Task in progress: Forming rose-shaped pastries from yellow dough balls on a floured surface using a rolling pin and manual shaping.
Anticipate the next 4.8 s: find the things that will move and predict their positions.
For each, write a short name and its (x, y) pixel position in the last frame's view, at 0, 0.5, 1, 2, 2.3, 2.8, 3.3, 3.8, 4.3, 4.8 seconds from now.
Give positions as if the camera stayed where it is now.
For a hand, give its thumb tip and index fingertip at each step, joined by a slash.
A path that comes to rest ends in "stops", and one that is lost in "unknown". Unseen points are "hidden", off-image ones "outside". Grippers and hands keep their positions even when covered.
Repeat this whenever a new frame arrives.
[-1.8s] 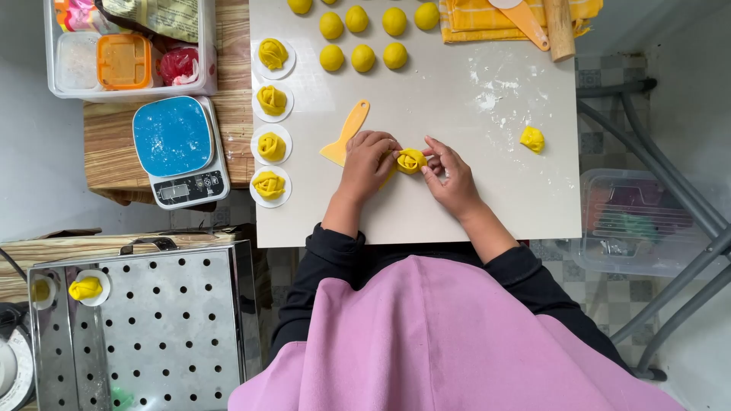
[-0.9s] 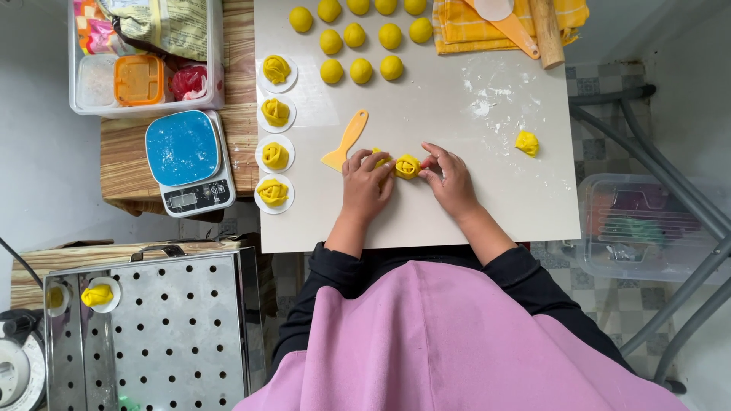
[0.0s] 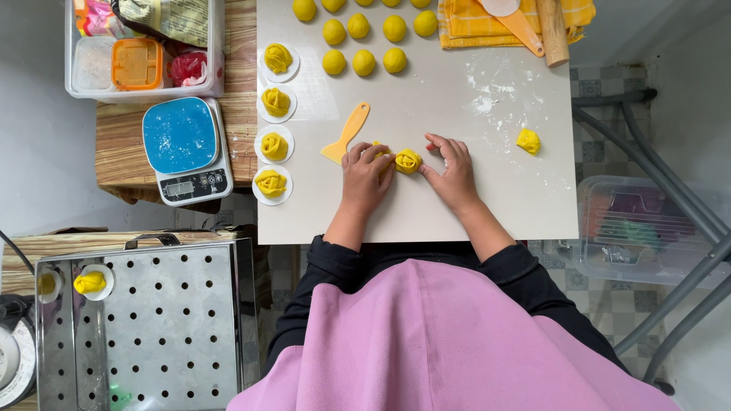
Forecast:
flat yellow dough petal: (380, 152) (381, 150) (382, 153) (380, 157) (380, 158) (385, 162) (385, 161) (383, 171) (380, 176) (379, 180)
left hand: (390, 165)/(393, 158) (389, 164)/(392, 159) (391, 167)/(393, 162) (394, 190)/(392, 153) (392, 185)/(385, 149) (387, 180)/(377, 144) (377, 161)/(369, 138) (376, 148)/(375, 147) stops
right hand: (417, 169)/(425, 136) (418, 166)/(426, 136) (435, 162)/(433, 136) (444, 158)/(437, 135) (445, 158)/(438, 136) (443, 158)/(439, 137) (441, 157)/(439, 138) (436, 161)/(434, 144) (397, 148)/(391, 134) (378, 169)/(372, 164)

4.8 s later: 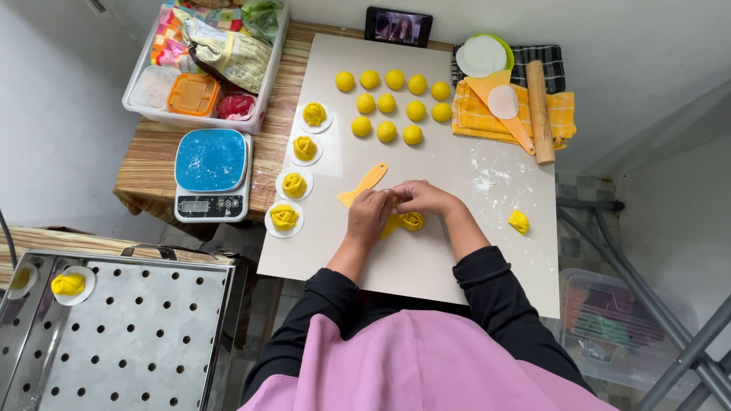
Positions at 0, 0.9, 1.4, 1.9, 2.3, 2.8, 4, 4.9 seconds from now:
flat yellow dough petal: (391, 224) (402, 210) (411, 209) (419, 209) (421, 209) hidden hidden hidden
left hand: (392, 197)/(391, 195) (398, 222)/(394, 220) (411, 229)/(407, 213) (441, 244)/(409, 211) (463, 256)/(425, 218) (470, 260)/(450, 222) (454, 256)/(458, 245) (392, 218)/(393, 203)
right hand: (391, 213)/(386, 208) (399, 194)/(399, 198) (409, 195)/(407, 195) (415, 198)/(414, 196) (415, 199)/(416, 195) (415, 191)/(416, 204) (421, 179)/(418, 179) (475, 126)/(489, 113)

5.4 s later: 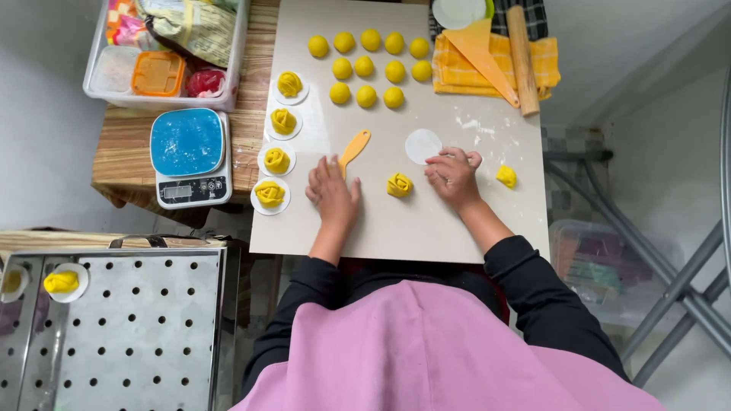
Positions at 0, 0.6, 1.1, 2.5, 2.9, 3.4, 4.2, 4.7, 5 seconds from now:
yellow dough rose: (399, 185) (399, 185) (399, 185) (410, 169) (420, 166) (439, 165) (455, 163) (407, 148) (412, 157)
small orange plastic scraper: (349, 153) (427, 179) (461, 183) (445, 162) (470, 158) (486, 160) (501, 156) (456, 153) (446, 158)
left hand: (356, 182)/(335, 158) (408, 190)/(404, 183) (399, 207)/(372, 171) (410, 208)/(390, 171) (421, 189)/(406, 171) (435, 184)/(425, 153) (452, 179)/(453, 155) (414, 158)/(403, 137) (419, 166)/(409, 147)
right hand: (424, 169)/(429, 176) (447, 186)/(442, 157) (470, 171)/(476, 169) (455, 148)/(460, 148) (484, 145)/(488, 145) (498, 153)/(506, 149) (516, 154)/(527, 150) (466, 150)/(470, 145) (456, 154)/(459, 148)

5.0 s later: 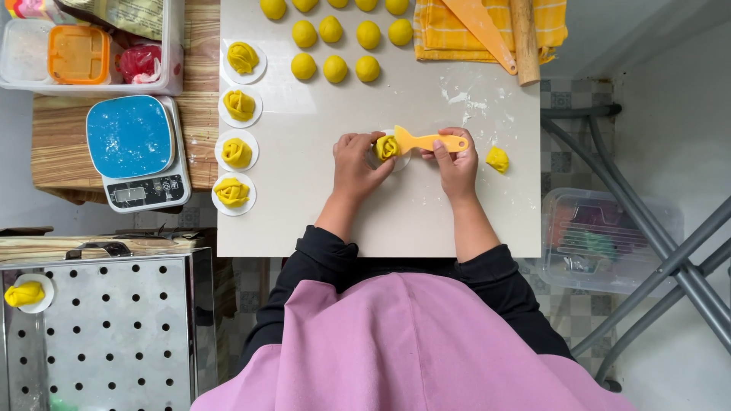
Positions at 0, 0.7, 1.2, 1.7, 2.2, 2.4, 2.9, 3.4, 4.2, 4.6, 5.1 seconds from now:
small orange plastic scraper: (429, 143) (441, 139) (439, 137) (438, 137) (437, 136) (442, 135) (421, 147) (425, 143) (433, 137) (434, 136) (443, 120)
left hand: (396, 159)/(383, 136) (397, 159)/(387, 136) (385, 151)/(376, 151) (375, 140)/(374, 145) (376, 137)/(374, 143) (370, 136)/(371, 143) (376, 148)/(374, 149) (377, 150)/(374, 149) (378, 159)/(385, 149) (384, 159)/(382, 151) (367, 151)/(380, 116)
right hand: (439, 142)/(442, 134) (450, 137)/(454, 130) (449, 135)/(453, 129) (447, 133)/(451, 128) (445, 133)/(450, 127) (453, 133)/(458, 127) (434, 148)/(440, 144) (438, 146)/(444, 142) (448, 136)/(452, 132) (448, 135)/(452, 131) (442, 136)/(450, 129)

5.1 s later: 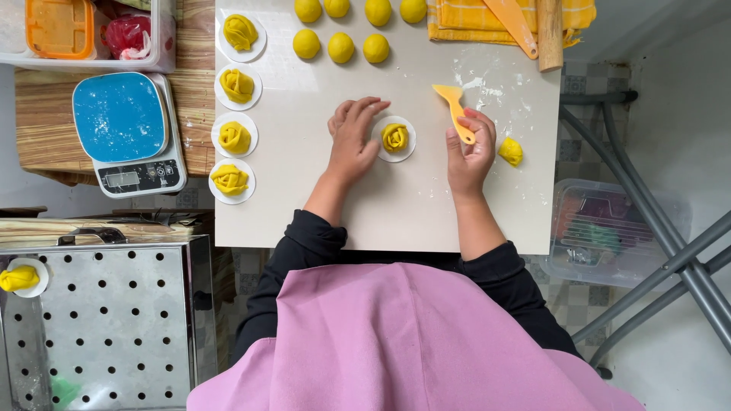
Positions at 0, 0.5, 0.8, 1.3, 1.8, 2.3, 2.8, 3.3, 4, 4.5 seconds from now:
left hand: (373, 142)/(388, 106) (395, 163)/(394, 126) (396, 161)/(393, 136) (401, 164)/(396, 129) (398, 163)/(395, 138) (401, 166)/(395, 138) (395, 164)/(394, 138) (394, 164)/(390, 138) (393, 167)/(383, 131) (387, 172)/(379, 143)
right hand: (454, 129)/(463, 123) (418, 144)/(410, 137) (416, 144)/(407, 137) (416, 146)/(407, 137) (422, 147)/(408, 147) (423, 146)/(407, 146) (434, 146)/(412, 155) (423, 150)/(407, 158) (434, 150)/(411, 155) (429, 149)/(408, 158)

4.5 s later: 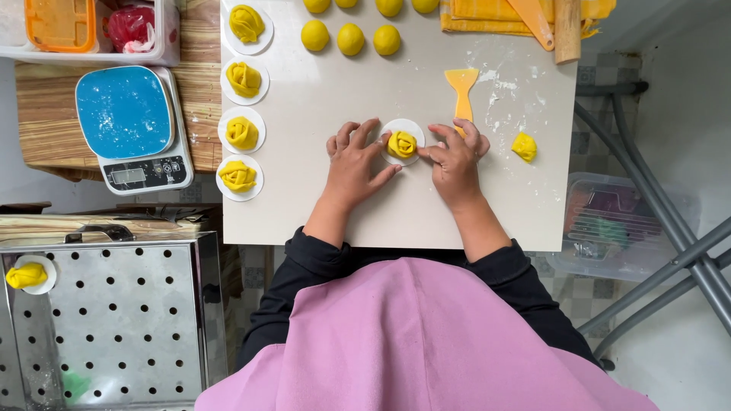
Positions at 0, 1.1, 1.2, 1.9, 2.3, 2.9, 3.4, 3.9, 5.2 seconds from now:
left hand: (398, 167)/(390, 138) (387, 157)/(394, 146) (388, 156)/(394, 147) (391, 153)/(392, 149) (397, 160)/(405, 148) (396, 164)/(406, 149) (402, 171)/(408, 156) (375, 152)/(369, 131) (389, 170)/(378, 145)
right hand: (441, 143)/(419, 152) (407, 154)/(408, 153) (406, 156)/(406, 154) (404, 160)/(409, 161) (406, 159)/(409, 155) (410, 159)/(411, 152) (415, 151)/(418, 149) (429, 132)/(426, 132) (390, 159)/(404, 121)

